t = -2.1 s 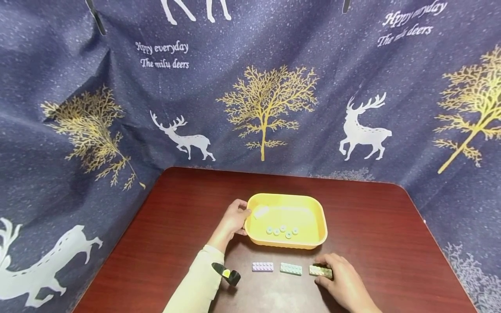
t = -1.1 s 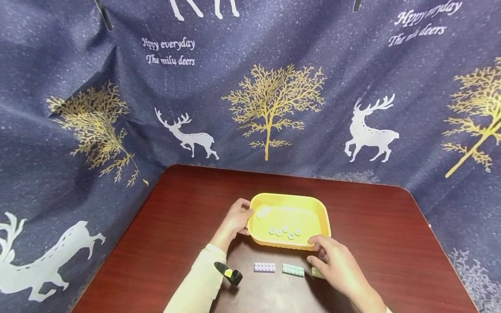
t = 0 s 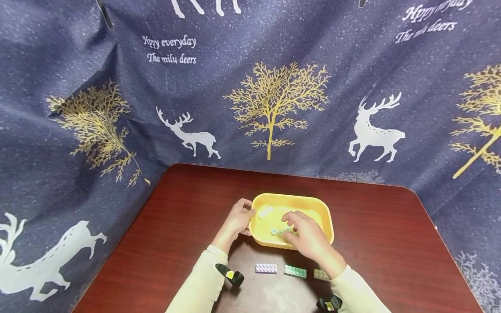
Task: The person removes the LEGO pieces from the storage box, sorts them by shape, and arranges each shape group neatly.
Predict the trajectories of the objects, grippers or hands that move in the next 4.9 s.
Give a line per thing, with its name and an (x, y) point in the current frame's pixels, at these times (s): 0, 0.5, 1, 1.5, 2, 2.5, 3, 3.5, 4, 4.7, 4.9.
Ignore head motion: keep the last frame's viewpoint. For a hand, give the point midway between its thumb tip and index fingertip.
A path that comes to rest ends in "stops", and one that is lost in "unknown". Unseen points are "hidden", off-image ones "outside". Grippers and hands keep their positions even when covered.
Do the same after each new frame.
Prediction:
cream rectangular LEGO brick: (266, 212) (266, 212) (266, 212) (266, 212) (263, 213) (262, 215) (262, 217) (265, 216) (271, 215) (280, 221) (282, 223)
right hand: (282, 228) (276, 226) (269, 223) (267, 216) (262, 212) (259, 215) (259, 220) (263, 219) (268, 218) (276, 224) (277, 225)

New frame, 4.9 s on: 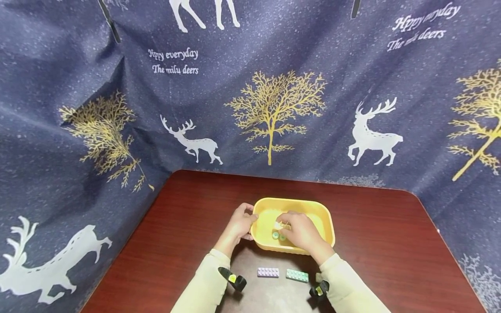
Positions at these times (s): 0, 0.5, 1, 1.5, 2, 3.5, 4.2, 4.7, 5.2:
cream rectangular LEGO brick: (283, 226) (291, 225) (301, 230) (313, 235) (328, 243) (356, 279) (358, 284) stops
right hand: (278, 228) (284, 226) (295, 231) (306, 235) (321, 244) (349, 281) (350, 287) stops

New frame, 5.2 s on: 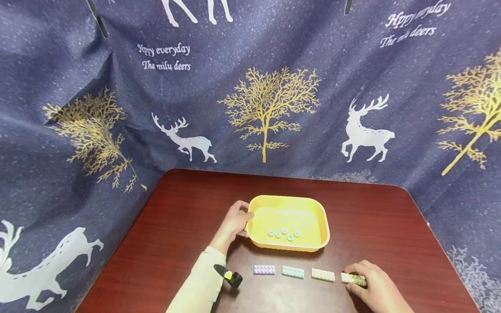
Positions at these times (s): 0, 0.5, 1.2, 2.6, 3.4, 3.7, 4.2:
right hand: (345, 282) (338, 254) (314, 231) (293, 228) (296, 233) (296, 234) (293, 230)

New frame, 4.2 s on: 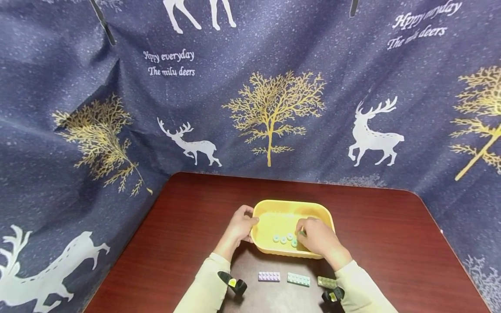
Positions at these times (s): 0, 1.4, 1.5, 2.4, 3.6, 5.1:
mint round LEGO piece: (302, 232) (306, 236) (306, 238) (288, 263) (273, 292) (273, 294)
right hand: (299, 235) (301, 239) (300, 241) (282, 268) (269, 299) (269, 299)

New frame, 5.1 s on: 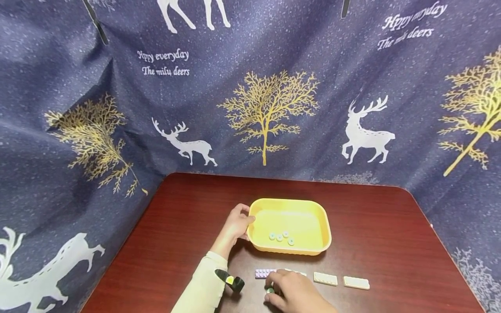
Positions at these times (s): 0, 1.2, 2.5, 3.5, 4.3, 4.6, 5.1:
right hand: (266, 296) (275, 257) (282, 233) (283, 235) (284, 231) (286, 230) (287, 240)

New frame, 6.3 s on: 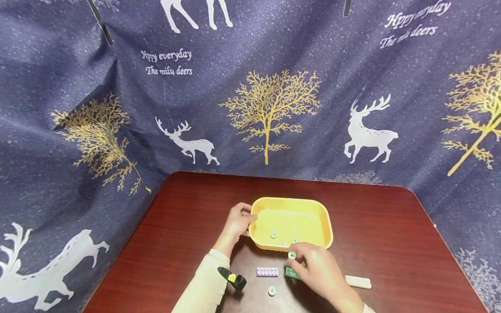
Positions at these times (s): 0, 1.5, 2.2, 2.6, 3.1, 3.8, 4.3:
mint round LEGO piece: (292, 255) (287, 285) (287, 288) stops
right hand: (289, 259) (281, 291) (282, 294) (282, 297) (283, 295) (286, 270) (287, 252)

